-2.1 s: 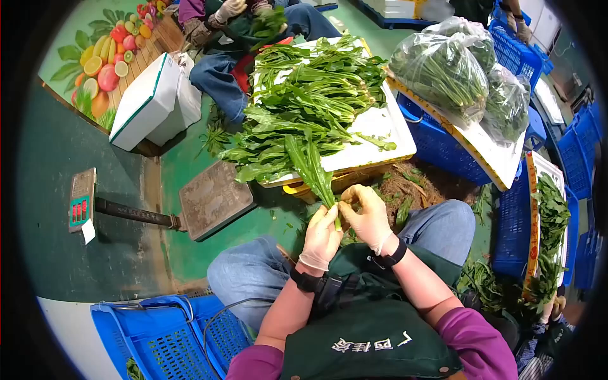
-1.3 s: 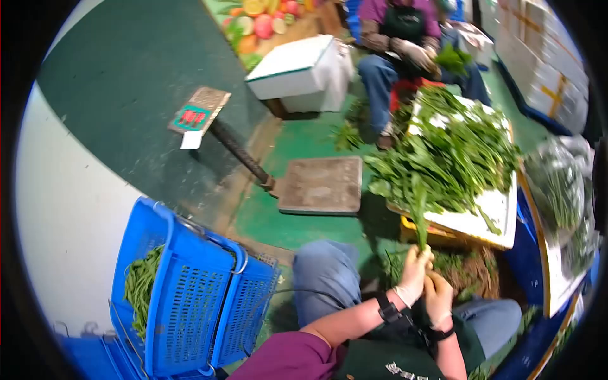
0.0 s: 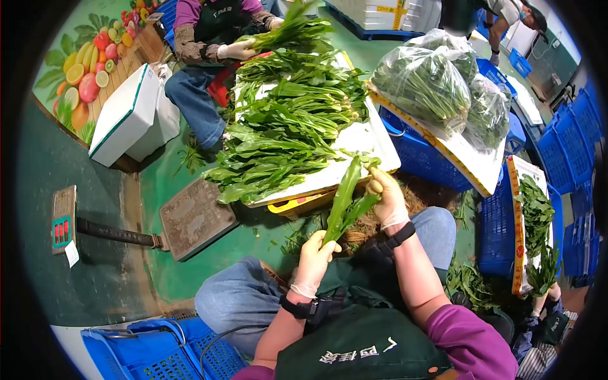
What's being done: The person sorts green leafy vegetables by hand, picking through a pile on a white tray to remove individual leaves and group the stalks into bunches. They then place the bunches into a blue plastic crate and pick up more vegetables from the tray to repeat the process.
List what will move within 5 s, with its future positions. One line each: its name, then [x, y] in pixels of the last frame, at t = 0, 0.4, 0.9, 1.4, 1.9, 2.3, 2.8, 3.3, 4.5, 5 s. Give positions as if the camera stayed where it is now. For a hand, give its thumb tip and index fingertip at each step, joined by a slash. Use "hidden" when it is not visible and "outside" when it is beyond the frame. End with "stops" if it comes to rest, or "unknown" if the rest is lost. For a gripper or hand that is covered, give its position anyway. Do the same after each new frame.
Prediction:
bunch of leafy greens: [346, 204] [281, 194] [289, 187] [290, 198] [305, 199] [314, 194] [266, 198] [309, 205] [259, 216] [285, 203]
left hand: [333, 241]/[334, 233] [302, 228]/[304, 218] [302, 214]/[309, 207] [310, 220]/[309, 215] [313, 219]/[321, 214] [332, 224]/[337, 213] [299, 213]/[299, 205] [333, 235]/[333, 218] [299, 217]/[298, 213] [316, 219]/[314, 210]
right hand: [370, 172]/[363, 170] [335, 155]/[340, 146] [314, 211]/[314, 212] [324, 225]/[317, 211] [324, 232]/[329, 224] [340, 238]/[343, 236] [333, 268]/[330, 260] [333, 204]/[331, 201] [346, 181]/[342, 182] [440, 176]/[446, 160]

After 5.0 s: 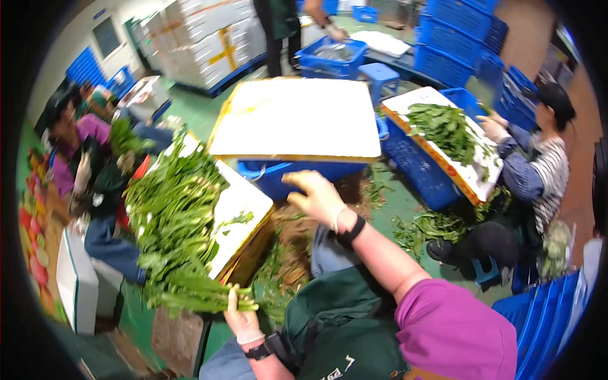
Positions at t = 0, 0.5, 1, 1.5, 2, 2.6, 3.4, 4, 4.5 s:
bunch of leafy greens: [204, 295] [219, 291] [223, 287] [223, 291] [225, 286] [215, 291] [209, 294] [205, 295] [212, 296]
white foam lid with yellow tape: [296, 119] [295, 108] [317, 91] [340, 124] [387, 32] [351, 120] [315, 137] stops
left hand: [233, 293]/[230, 286] [242, 286]/[249, 289] [249, 285]/[257, 289] [248, 288]/[256, 291] [251, 284]/[258, 287] [239, 290]/[241, 284] [238, 298]/[237, 293] [216, 302]/[228, 291] [232, 298]/[232, 290]
right hand: [290, 198]/[288, 179] [356, 152]/[363, 141] [392, 108]/[386, 108] [402, 135]/[395, 140] [394, 92]/[403, 70] [293, 169]/[294, 149] [238, 286]/[237, 284] [238, 289]/[237, 284] [243, 302]/[242, 293]

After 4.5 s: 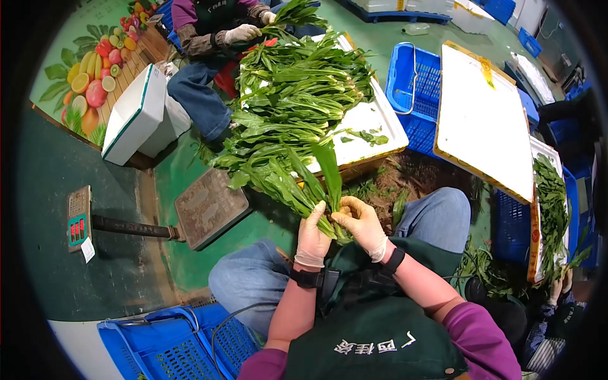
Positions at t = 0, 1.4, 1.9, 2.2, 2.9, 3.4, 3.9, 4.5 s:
bunch of leafy greens: [302, 190] [292, 184] [262, 193] [287, 184] [273, 185] [290, 189] [272, 191] [256, 198]
left hand: [321, 204]/[325, 196] [326, 206]/[322, 202] [300, 204]/[298, 201] [317, 201]/[312, 198] [311, 203]/[302, 200] [329, 211]/[328, 202] [309, 206]/[307, 203] [295, 205]/[290, 200]
right hand: [334, 216]/[336, 205] [352, 170]/[350, 160] [324, 139]/[325, 137] [331, 210]/[328, 207] [337, 214]/[337, 184] [333, 218]/[331, 203] [342, 255]/[343, 248] [320, 144]/[324, 142]

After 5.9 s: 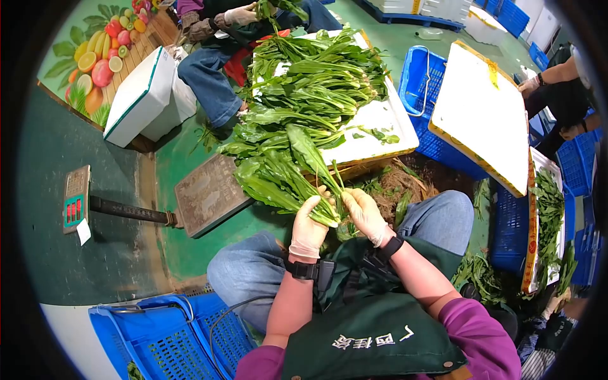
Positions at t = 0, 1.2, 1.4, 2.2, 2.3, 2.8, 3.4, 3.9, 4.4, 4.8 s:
bunch of leafy greens: [285, 185] [284, 182] [296, 179] [302, 182] [303, 182] [266, 186] [280, 176] [273, 182] [288, 175] [292, 178]
left hand: [315, 196]/[322, 189] [321, 199]/[320, 192] [329, 200]/[328, 190] [330, 201]/[334, 192] [331, 200]/[338, 190] [305, 195]/[302, 184] [316, 191]/[318, 183] [303, 197]/[305, 193] [323, 202]/[315, 189] [328, 205]/[320, 188]
right hand: [344, 195]/[341, 189] [350, 213]/[357, 194] [339, 207]/[340, 204] [348, 204]/[339, 207] [348, 205]/[340, 211] [327, 131]/[327, 125] [337, 201]/[336, 186] [331, 234]/[332, 229] [333, 191]/[332, 185] [340, 191]/[336, 190]

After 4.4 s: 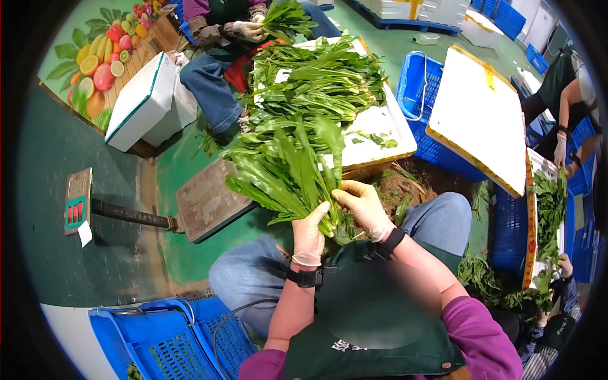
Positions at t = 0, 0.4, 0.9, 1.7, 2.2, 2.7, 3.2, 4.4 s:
bunch of leafy greens: [290, 179] [294, 181] [272, 179] [275, 185] [283, 179] [249, 194] [237, 200] [277, 178]
left hand: [324, 205]/[317, 192] [329, 208]/[321, 192] [321, 204]/[312, 192] [317, 199]/[312, 191] [320, 201]/[312, 188] [284, 196]/[285, 192] [278, 200]/[268, 195] [316, 202]/[306, 185]
right hand: [334, 194]/[332, 189] [341, 194]/[337, 193] [338, 163]/[334, 153] [360, 179]/[355, 173] [331, 208]/[331, 198] [328, 242]/[324, 235] [320, 154]/[323, 150] [327, 204]/[325, 191]

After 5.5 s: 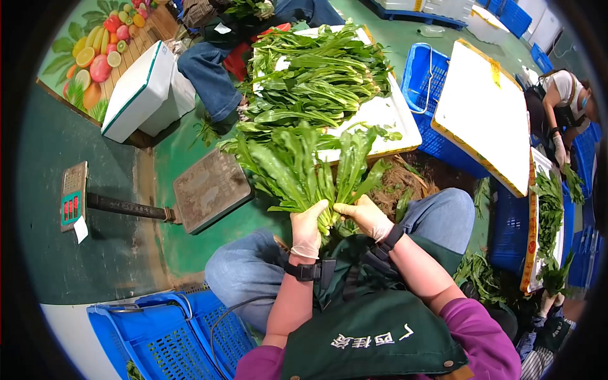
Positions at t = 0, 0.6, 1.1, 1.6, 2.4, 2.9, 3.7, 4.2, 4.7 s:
bunch of leafy greens: [296, 176] [277, 180] [264, 178] [290, 170] [285, 174] [289, 173] [248, 190] [248, 188] [241, 191]
leafy green stalk: hidden hidden hidden hidden hidden hidden [284, 137] [281, 142] [274, 122]
left hand: [321, 200]/[316, 190] [315, 199]/[316, 192] [304, 191]/[308, 184] [325, 198]/[314, 183] [324, 202]/[311, 187] [333, 204]/[320, 186] [289, 194]/[291, 191] [289, 191]/[290, 187] [283, 191]/[283, 187]
right hand: [335, 207]/[331, 199] [332, 175]/[317, 165] [331, 146]/[331, 142] [334, 199]/[332, 200] [331, 206]/[331, 197] [333, 210]/[327, 184] [323, 132]/[326, 128] [319, 139]/[319, 125] [315, 148]/[322, 139]

